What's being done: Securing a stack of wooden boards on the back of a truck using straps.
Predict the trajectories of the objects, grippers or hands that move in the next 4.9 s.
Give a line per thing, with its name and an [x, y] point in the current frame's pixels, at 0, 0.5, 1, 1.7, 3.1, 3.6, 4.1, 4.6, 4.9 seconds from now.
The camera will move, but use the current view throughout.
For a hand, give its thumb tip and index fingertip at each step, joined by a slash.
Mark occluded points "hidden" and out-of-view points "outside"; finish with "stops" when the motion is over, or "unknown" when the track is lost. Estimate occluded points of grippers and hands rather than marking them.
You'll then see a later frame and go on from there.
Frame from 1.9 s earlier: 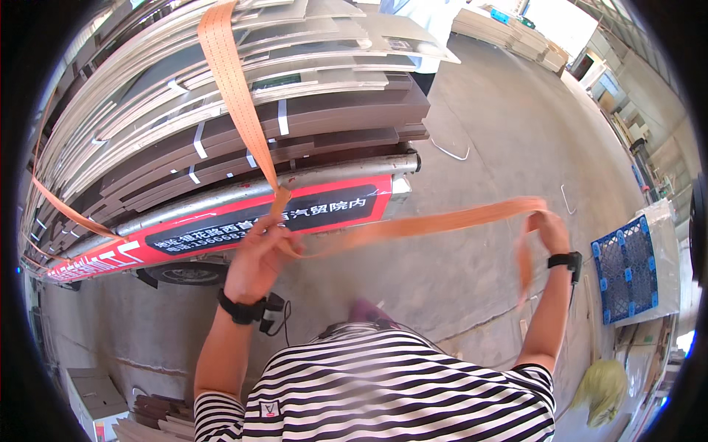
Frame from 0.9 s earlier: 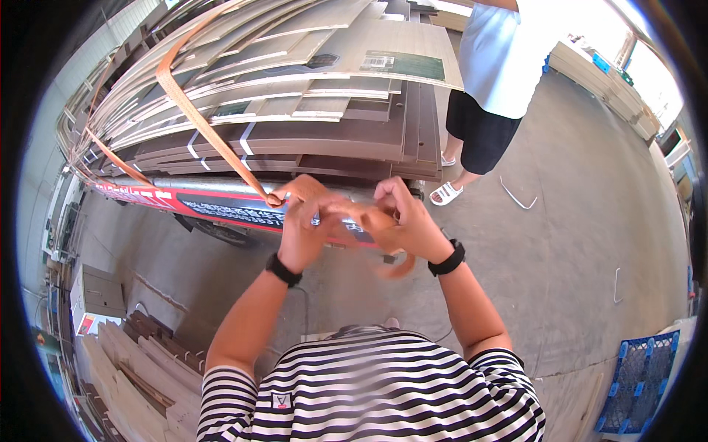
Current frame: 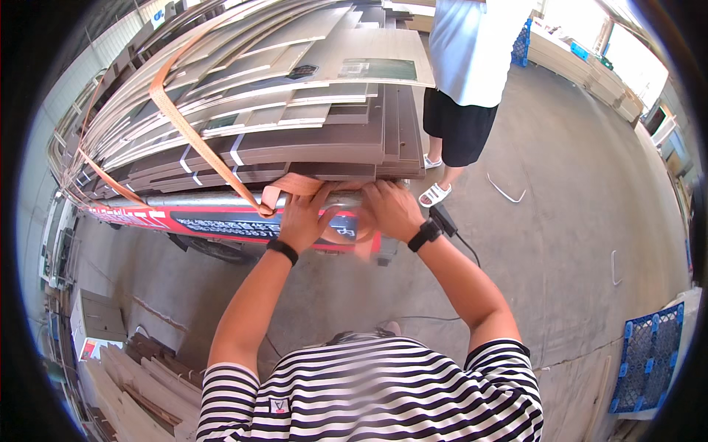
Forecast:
orange cargo strap: [297, 185] [294, 190] [296, 189] [286, 192] [277, 195] [282, 188] hidden hidden hidden
left hand: [334, 206]/[332, 184] [343, 179]/[330, 181] [313, 207]/[313, 190] [349, 202]/[343, 182] [339, 215]/[329, 178] [378, 269]/[374, 245] [543, 319]/[541, 314] [597, 305]/[595, 303] [600, 276]/[596, 274]
right hand: [361, 207]/[370, 187] [383, 244]/[376, 226] [355, 223]/[358, 188] [358, 216]/[357, 196] [513, 351]/[514, 349] [551, 387]/[551, 387] [597, 369]/[597, 368] [527, 421]/[523, 425] [556, 399]/[553, 401]

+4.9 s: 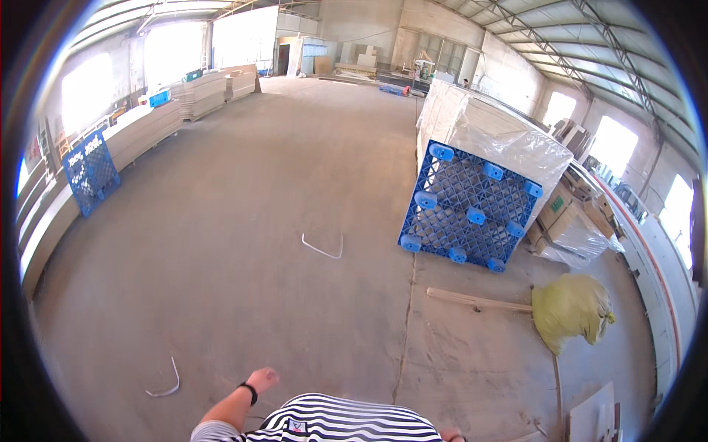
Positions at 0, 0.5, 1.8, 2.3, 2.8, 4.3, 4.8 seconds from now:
left hand: [269, 382]/[265, 379] [224, 362]/[222, 370] [256, 141]/[256, 145] [243, 157]/[242, 159] [266, 125]/[264, 128] [313, 104]/[312, 105] [317, 100]/[316, 101]
right hand: [424, 434]/[426, 434] [357, 253]/[358, 255] [332, 129]/[330, 133] [323, 71]/[323, 67] [321, 63]/[316, 62] [358, 75]/[359, 77] [358, 103]/[358, 104]

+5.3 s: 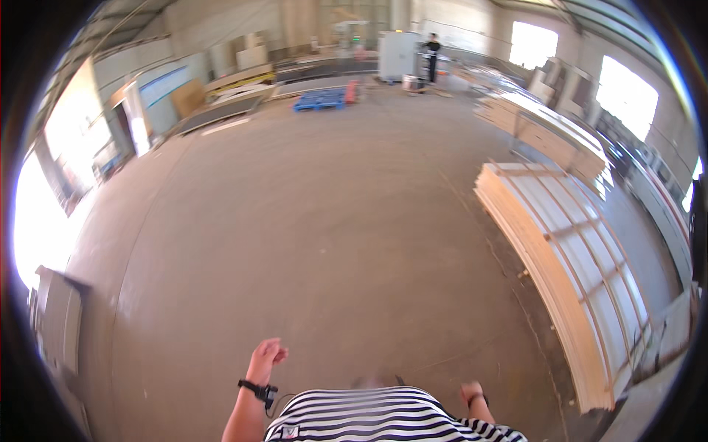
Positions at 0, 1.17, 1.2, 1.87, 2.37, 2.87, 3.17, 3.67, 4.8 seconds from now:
left hand: [274, 342]/[279, 340] [291, 171]/[294, 174] [289, 170]/[292, 173] [350, 155]/[354, 158] [387, 195]/[385, 201] [406, 252]/[403, 262] [448, 319]/[448, 324] [511, 369]/[511, 366] outside
right hand: [461, 392]/[463, 393] [394, 191]/[397, 196] [388, 175]/[390, 182] [391, 258]/[386, 264] [323, 285]/[319, 289] [354, 338]/[352, 341] [298, 347]/[297, 347] outside unknown

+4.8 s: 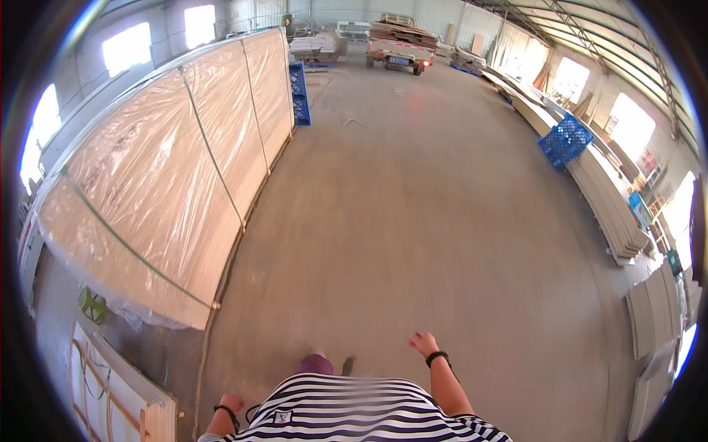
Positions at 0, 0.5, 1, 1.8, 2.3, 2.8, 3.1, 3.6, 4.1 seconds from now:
left hand: [241, 402]/[239, 404] [263, 244]/[263, 248] [280, 203]/[278, 207] [307, 114]/[307, 118] [300, 120]/[299, 124] [297, 88]/[297, 91] [285, 85]/[285, 88] [268, 82]/[270, 84] [253, 66]/[255, 67]
right hand: [412, 335]/[412, 341] [406, 292]/[407, 293] [389, 184]/[388, 187] [384, 127]/[388, 129] [360, 83]/[361, 85] [366, 95]/[368, 97] [314, 66]/[315, 67] [321, 83]/[323, 84] [281, 67]/[281, 68]

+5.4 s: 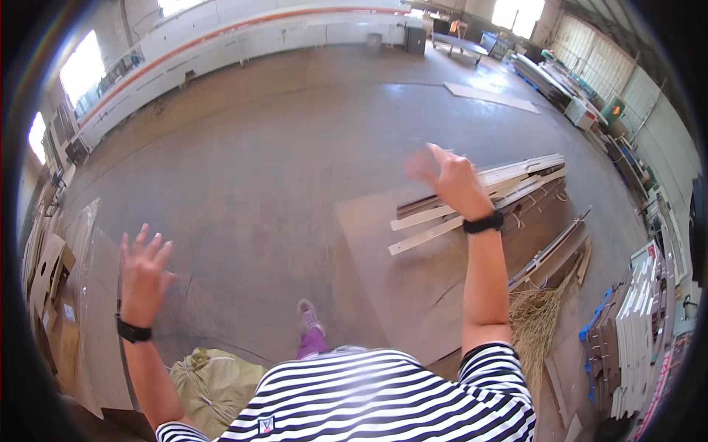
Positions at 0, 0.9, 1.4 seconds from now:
left hand: [170, 261]/[167, 238] [195, 176]/[195, 179] [292, 91]/[291, 94]
right hand: [482, 136]/[456, 115] [376, 13]/[346, 21] [425, 61]/[434, 64]

